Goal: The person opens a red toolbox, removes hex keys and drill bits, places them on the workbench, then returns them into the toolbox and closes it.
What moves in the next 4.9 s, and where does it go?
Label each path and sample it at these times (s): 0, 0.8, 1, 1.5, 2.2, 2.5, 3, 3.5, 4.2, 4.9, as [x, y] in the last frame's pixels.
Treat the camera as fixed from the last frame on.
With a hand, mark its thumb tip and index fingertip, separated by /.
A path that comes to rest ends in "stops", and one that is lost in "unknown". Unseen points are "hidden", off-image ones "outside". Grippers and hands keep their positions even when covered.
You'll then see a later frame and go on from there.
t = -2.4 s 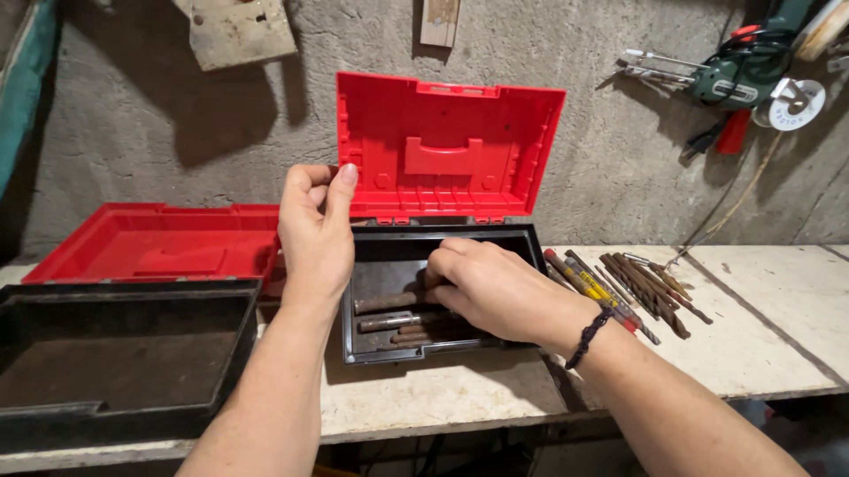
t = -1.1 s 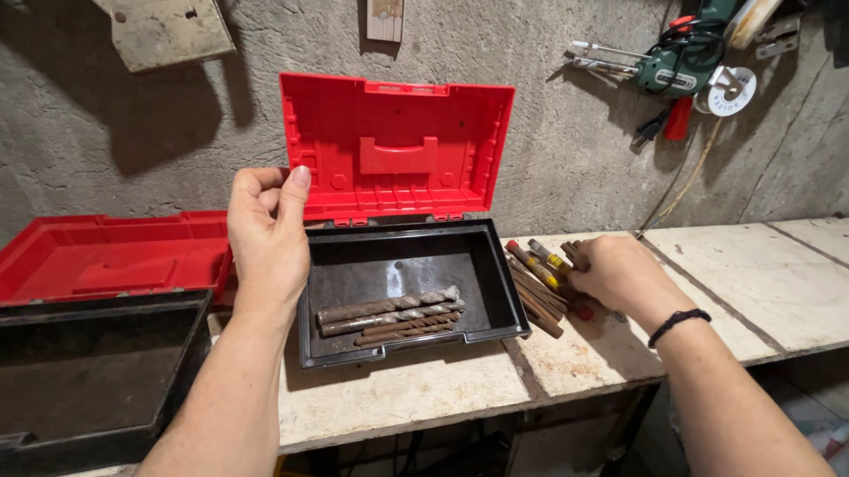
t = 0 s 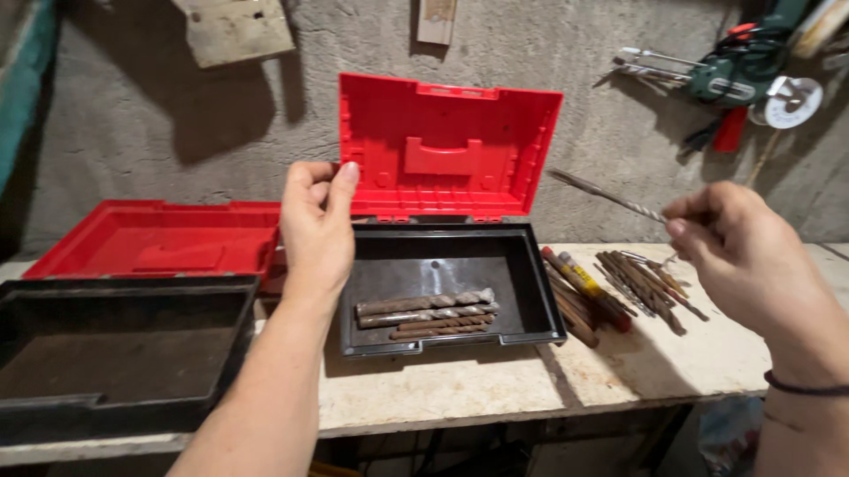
long thin silver masonry bit: [624, 201] [432, 292] stops
thick rusty twist bit: [653, 291] [653, 291] [653, 291] [657, 285] [546, 226] [423, 267] [426, 282] stops
thin rusty drill bit: hidden hidden hidden hidden hidden hidden hidden [644, 282] [601, 219] [421, 273]
right hand: [671, 235]/[672, 225] [529, 263]/[523, 250] [641, 255]/[647, 246] [687, 305]/[678, 287] [612, 247]/[588, 230] [487, 267]/[461, 258] [559, 243]/[549, 225] [645, 294]/[655, 289] [641, 248]/[646, 255] [455, 268]/[441, 256]

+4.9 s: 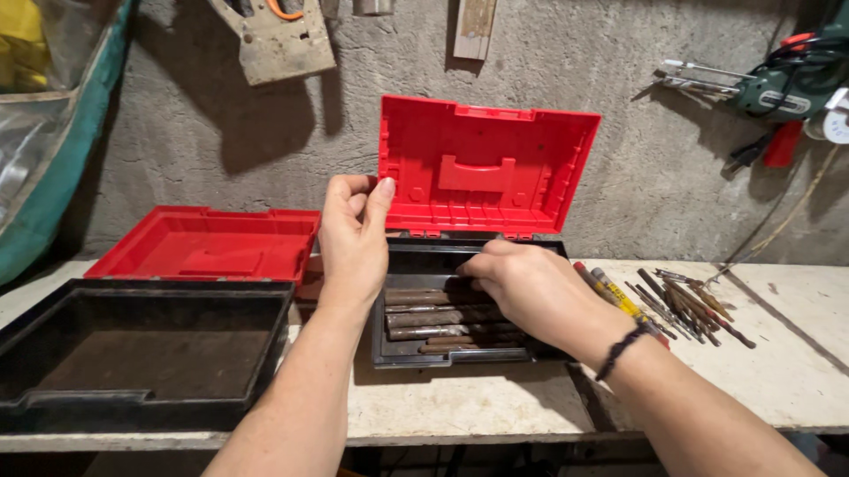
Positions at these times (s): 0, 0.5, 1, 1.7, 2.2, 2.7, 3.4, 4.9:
dark steel drill bit: hidden [661, 298] [660, 293] [662, 297] [668, 257] [453, 252] [454, 287] hidden
rusty drill bit with red mark: [724, 323] [724, 323] [724, 323] [724, 323] [724, 323] [724, 323] [724, 323] [469, 269]
right hand: [482, 284]/[469, 272] [707, 293]/[715, 290] [668, 315]/[689, 313] [675, 322]/[690, 317] [700, 271]/[720, 274] [493, 259]/[500, 254] [513, 268]/[511, 254] [513, 279]/[508, 274]

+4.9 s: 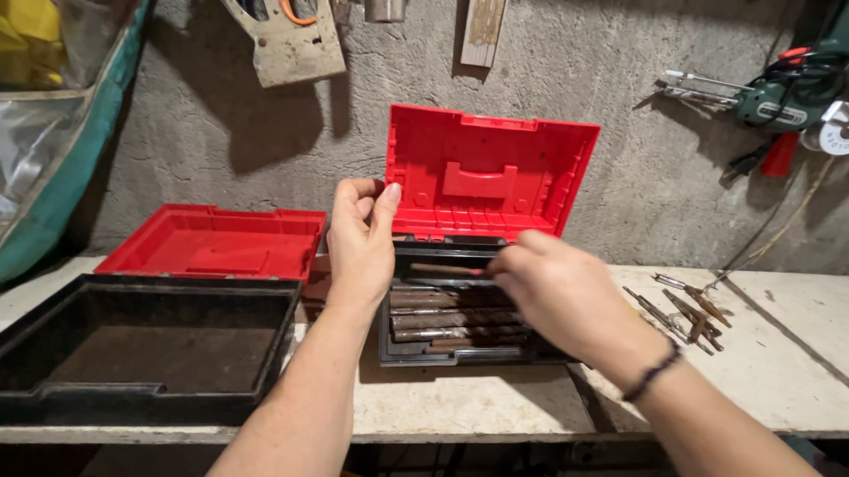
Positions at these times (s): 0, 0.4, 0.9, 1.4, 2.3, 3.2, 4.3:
rusty drill bit with red mark: [462, 270] [449, 285] [437, 283] [437, 283] [437, 283] hidden hidden
dark twist bit with shiny shank: [692, 327] [692, 327] [686, 317] [682, 311] [680, 311] [435, 282] [435, 286]
slim silver twist bit: hidden hidden hidden hidden [691, 333] [691, 333] [695, 303]
right hand: [504, 281]/[499, 276] [505, 284]/[501, 277] [694, 306]/[701, 299] [692, 328]/[697, 310] [690, 325]/[703, 319] [463, 280]/[462, 275] [691, 297]/[696, 292]

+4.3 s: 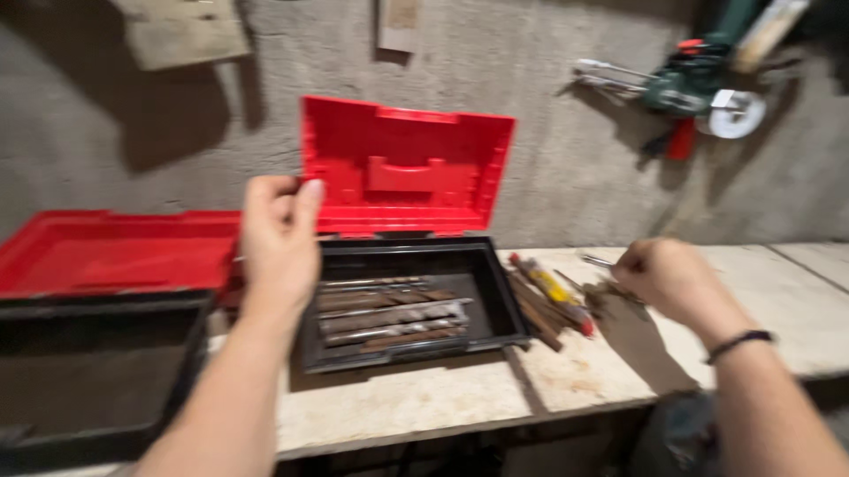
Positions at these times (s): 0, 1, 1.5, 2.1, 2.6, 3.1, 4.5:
slim silver twist bit: [620, 281] [373, 291] stops
very thin dark drill bit: [582, 292] [582, 292] [582, 292] [582, 292] [577, 289] [546, 232] hidden
right hand: [615, 276]/[620, 271] [563, 239]/[568, 231] [593, 285]/[599, 281] [622, 290]/[630, 284] [582, 298]/[590, 293] [568, 248]/[573, 250] [545, 217]/[538, 198]

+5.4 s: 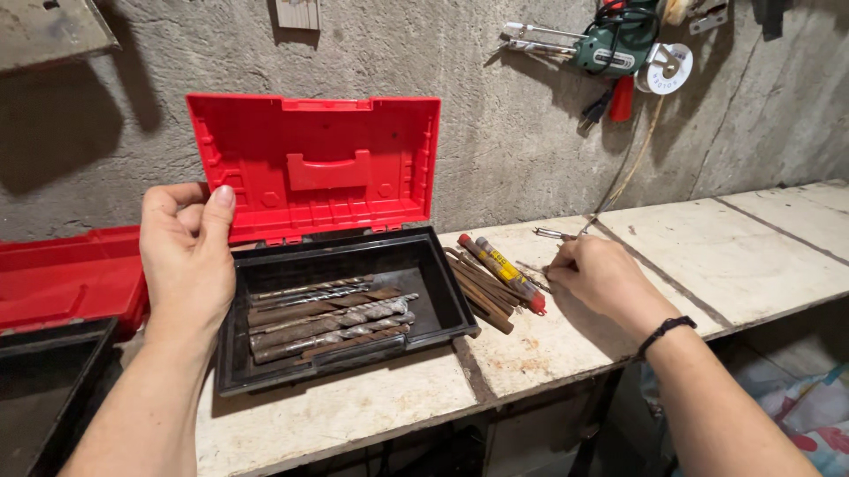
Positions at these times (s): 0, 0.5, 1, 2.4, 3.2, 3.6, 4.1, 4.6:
small steel twist bit: [536, 272] [362, 267] hidden hidden hidden hidden hidden hidden
short tapered brown bit: hidden [567, 266] [567, 266] [567, 266] [571, 255] [570, 256] [432, 239] [387, 286]
right hand: [555, 275]/[559, 269] [392, 272]/[397, 262] [417, 242]/[421, 228] [320, 286]/[316, 275] [582, 269]/[595, 263] [590, 264]/[597, 256] [468, 234]/[458, 227] [410, 281]/[404, 273]

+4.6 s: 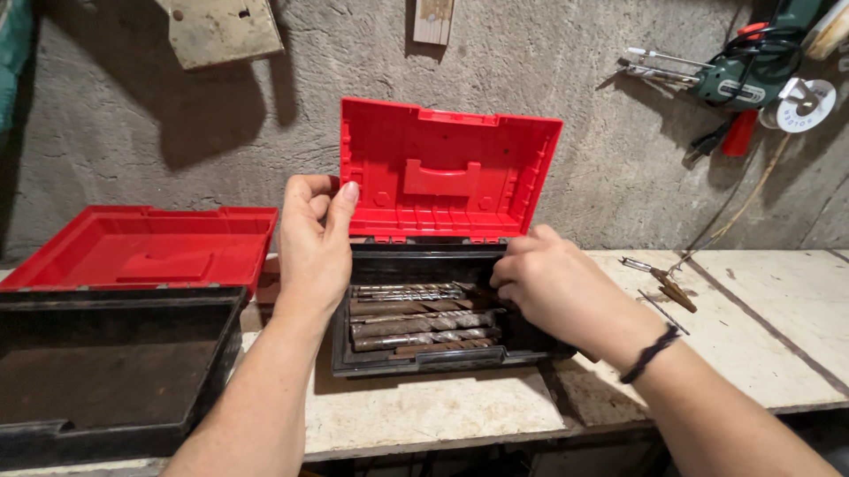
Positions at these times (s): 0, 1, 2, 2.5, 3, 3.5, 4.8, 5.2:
short brass-coloured bit: [675, 288] [676, 281] [503, 277] [501, 296] [507, 311] [505, 328] stops
right hand: [505, 291]/[499, 283] [677, 278]/[689, 274] [518, 294]/[510, 282] [525, 316]/[518, 302] [526, 327]/[533, 315] [588, 253]/[590, 243] [630, 232]/[628, 227] [647, 258]/[646, 253]

